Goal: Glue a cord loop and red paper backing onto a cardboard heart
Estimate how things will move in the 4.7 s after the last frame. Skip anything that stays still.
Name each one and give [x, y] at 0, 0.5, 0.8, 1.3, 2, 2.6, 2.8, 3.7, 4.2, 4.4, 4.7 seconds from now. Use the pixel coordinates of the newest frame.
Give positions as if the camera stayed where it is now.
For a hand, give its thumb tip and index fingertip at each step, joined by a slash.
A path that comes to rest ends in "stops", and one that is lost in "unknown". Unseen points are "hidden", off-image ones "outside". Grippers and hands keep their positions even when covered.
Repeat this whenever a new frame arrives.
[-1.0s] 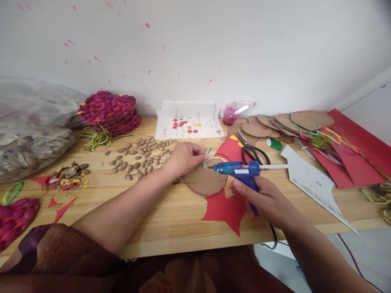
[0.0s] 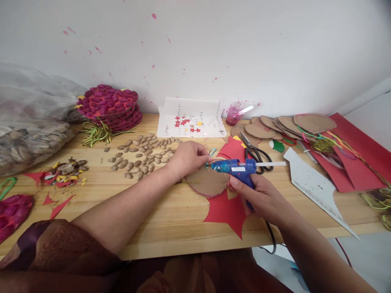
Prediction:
left hand: [214, 159]/[205, 164] [212, 158]/[207, 161] [203, 153]/[204, 151] [203, 175]/[214, 152] [205, 176]/[217, 149] stops
right hand: [229, 179]/[238, 192] [231, 175]/[233, 187] [231, 173]/[233, 183] [231, 174]/[235, 182] [232, 174]/[236, 183] [234, 167]/[238, 181] [234, 168]/[240, 184] [234, 170]/[241, 184] [234, 170]/[241, 186] stops

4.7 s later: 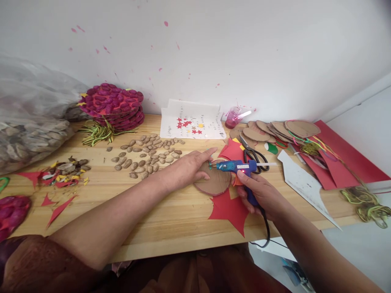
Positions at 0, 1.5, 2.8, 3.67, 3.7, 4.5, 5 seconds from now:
left hand: [208, 176]/[219, 149] [207, 176]/[216, 154] [208, 176]/[214, 161] stops
right hand: [236, 171]/[242, 186] [238, 173]/[243, 191] [238, 171]/[244, 186] [238, 167]/[246, 186] [238, 167]/[245, 185] [238, 169]/[247, 190] [239, 172]/[249, 192]

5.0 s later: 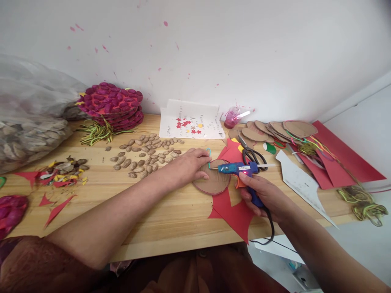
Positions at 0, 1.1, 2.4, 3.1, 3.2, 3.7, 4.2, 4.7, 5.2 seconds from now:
blue hot glue gun: [244, 169] [242, 165] [243, 166] [242, 167] [242, 167] [257, 187] [263, 202] [267, 194] [269, 205]
cardboard heart: [210, 177] [210, 178] [210, 178] [210, 177] [210, 177] [210, 178] [210, 182] [209, 186] [209, 186]
right hand: [238, 171]/[247, 191] [237, 166]/[245, 187] [238, 168]/[246, 189] [236, 168]/[246, 190] [237, 170]/[246, 191] [254, 192]/[261, 216] [258, 204]/[245, 220] [262, 195]/[252, 199] [264, 210]/[249, 220]

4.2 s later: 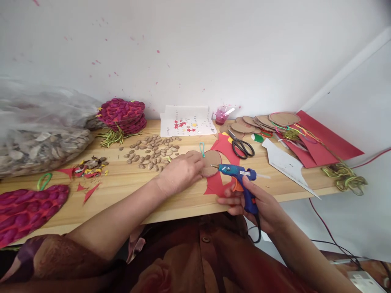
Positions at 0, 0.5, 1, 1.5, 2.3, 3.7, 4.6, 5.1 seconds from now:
blue hot glue gun: [243, 174] [247, 169] [247, 175] [244, 176] [226, 173] [233, 174] stops
yellow-green yarn strands: [167, 160] [167, 160] [173, 163] [180, 163] [207, 199] [193, 161] stops
right hand: [239, 176]/[231, 190] [244, 171]/[235, 174] [243, 179]/[233, 189] [240, 178]/[232, 190] [223, 173]/[210, 180] [228, 181]/[239, 197] [227, 185]/[241, 201] [227, 183]/[240, 198]

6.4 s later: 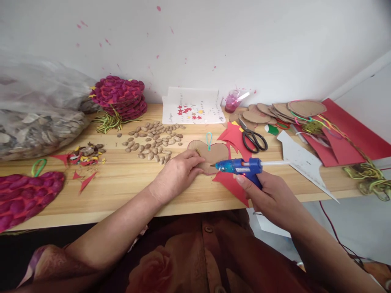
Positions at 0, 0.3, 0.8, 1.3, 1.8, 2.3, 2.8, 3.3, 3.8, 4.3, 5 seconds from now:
blue hot glue gun: [243, 168] [257, 156] [228, 151] [243, 145] [250, 146] [239, 159] [236, 162] [231, 166] [233, 167] [251, 160] [240, 165]
cardboard heart: [208, 156] [208, 166] stops
yellow-green yarn strands: [198, 154] [192, 162] [207, 174] [209, 171] [207, 175] [205, 180] [207, 189] [207, 189] [207, 186] [208, 187] [214, 188]
left hand: [200, 168]/[207, 161] [195, 163]/[202, 153] [203, 173]/[206, 169] [201, 175]/[203, 164] [201, 179]/[202, 169] [206, 184]/[208, 178] [206, 188]/[210, 182] [208, 186]/[209, 185] [201, 187]/[208, 187] [181, 191]/[188, 192] [216, 192]/[213, 194]
right hand: [239, 177]/[252, 193] [244, 169]/[244, 175] [209, 173]/[212, 171] [223, 166]/[226, 163] [227, 163]/[230, 165] [211, 183]/[215, 179] [211, 185]/[218, 186] [208, 186]/[215, 185] [207, 189]/[215, 191] [220, 183]/[225, 179] [216, 189]/[221, 184]

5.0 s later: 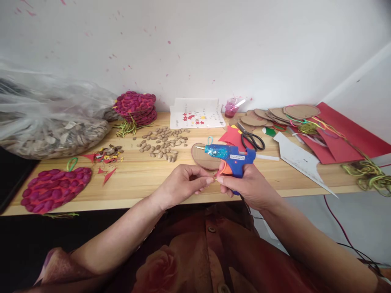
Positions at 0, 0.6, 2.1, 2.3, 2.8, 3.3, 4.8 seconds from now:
blue hot glue gun: [235, 157] [235, 156] [215, 146] [214, 147] [212, 149] [215, 141] [240, 165]
yellow-green yarn strands: [214, 177] [214, 177] [211, 170] [211, 171] [212, 174] hidden [208, 171]
left hand: [215, 179]/[214, 184] [211, 178]/[212, 181] [211, 176]/[210, 176] [210, 177]/[209, 176] [206, 178]/[208, 177] [204, 176]/[208, 176] [212, 174]/[212, 157]
right hand: [216, 177]/[220, 174] [215, 177]/[220, 176] [211, 154]/[212, 152] [210, 154]/[208, 146] [209, 155]/[209, 146] [208, 148]/[211, 147] [236, 166]/[242, 183]

